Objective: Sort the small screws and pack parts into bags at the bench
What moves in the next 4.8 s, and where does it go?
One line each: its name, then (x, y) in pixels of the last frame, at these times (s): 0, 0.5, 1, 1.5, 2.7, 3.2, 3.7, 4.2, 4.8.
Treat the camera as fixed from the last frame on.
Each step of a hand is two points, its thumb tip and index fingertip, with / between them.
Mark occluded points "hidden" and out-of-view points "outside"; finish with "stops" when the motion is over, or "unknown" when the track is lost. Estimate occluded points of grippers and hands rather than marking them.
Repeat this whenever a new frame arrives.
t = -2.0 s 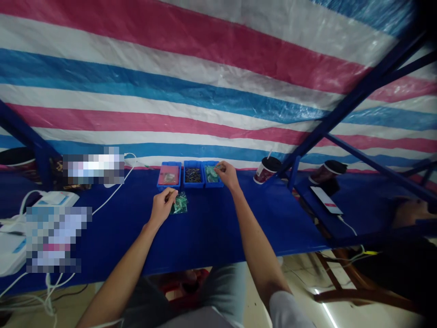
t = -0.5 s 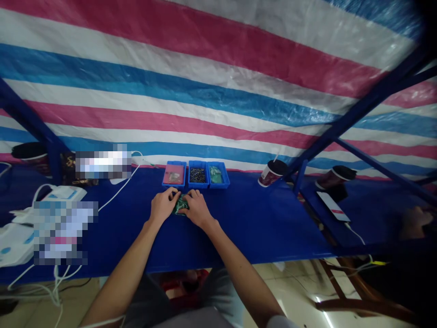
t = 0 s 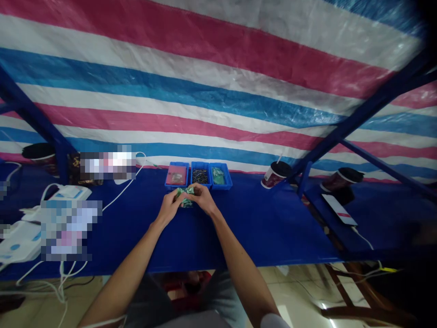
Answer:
left hand: (185, 193)/(183, 199) (188, 196)/(182, 204) (186, 195)/(183, 203) (189, 196)/(185, 204) (189, 197)/(183, 200) (188, 197)/(184, 197) (187, 195)/(182, 199) (187, 195)/(183, 198) (184, 191)/(185, 189)
right hand: (186, 196)/(189, 191) (190, 195)/(194, 202) (189, 195)/(192, 202) (192, 193)/(194, 207) (191, 196)/(197, 202) (191, 196)/(196, 201) (190, 197)/(191, 200) (189, 198)/(188, 201) (194, 195)/(190, 192)

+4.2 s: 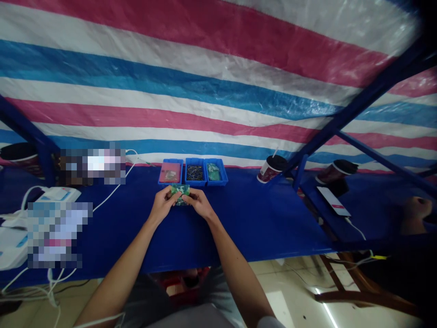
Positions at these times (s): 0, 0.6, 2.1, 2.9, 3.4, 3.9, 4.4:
left hand: (181, 193)/(176, 196) (176, 190)/(178, 187) (182, 194)/(179, 197) (179, 192)/(177, 201) (182, 195)/(180, 203) (181, 194)/(177, 204) (179, 191)/(178, 195)
right hand: (182, 197)/(181, 199) (187, 193)/(183, 190) (184, 195)/(188, 196) (182, 196)/(184, 198) (185, 193)/(187, 202) stops

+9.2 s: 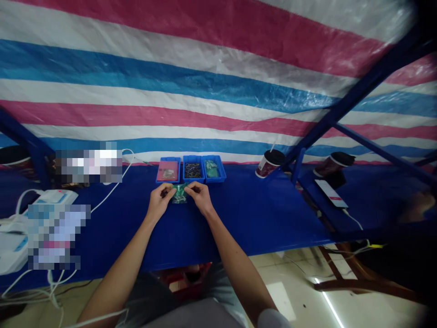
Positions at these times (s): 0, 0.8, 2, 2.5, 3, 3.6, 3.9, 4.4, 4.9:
right hand: (186, 188)/(188, 191) (184, 189)/(187, 193) (186, 187)/(189, 192) (181, 191)/(185, 192) (180, 193)/(181, 193) (179, 194)/(180, 193) (180, 194)/(184, 195) (179, 195)/(185, 197) (184, 190)/(187, 192)

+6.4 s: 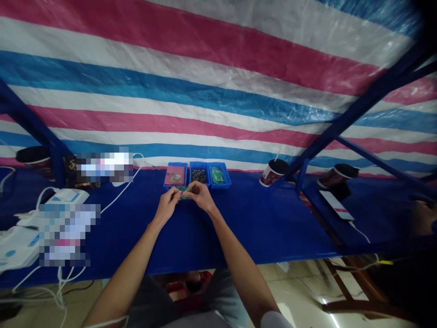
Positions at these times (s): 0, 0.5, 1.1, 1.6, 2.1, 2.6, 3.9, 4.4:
left hand: (181, 192)/(178, 198) (186, 196)/(183, 201) (184, 193)/(183, 204) (186, 195)/(183, 200) (188, 198)/(187, 197) (187, 197)/(186, 198) stops
right hand: (184, 193)/(188, 192) (186, 196)/(188, 204) (188, 195)/(187, 204) (187, 195)/(188, 201) (189, 195)/(190, 196) stops

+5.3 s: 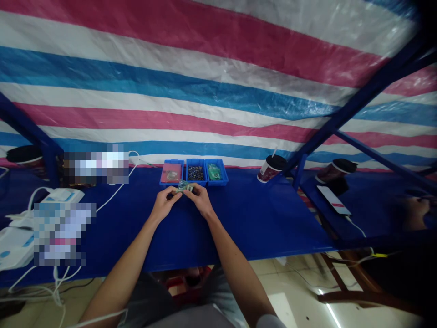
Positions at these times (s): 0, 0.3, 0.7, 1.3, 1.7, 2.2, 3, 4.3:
small clear bag of screws: (184, 188) (182, 194) (184, 195) (185, 191) (185, 191) (186, 195) (186, 197) (182, 195)

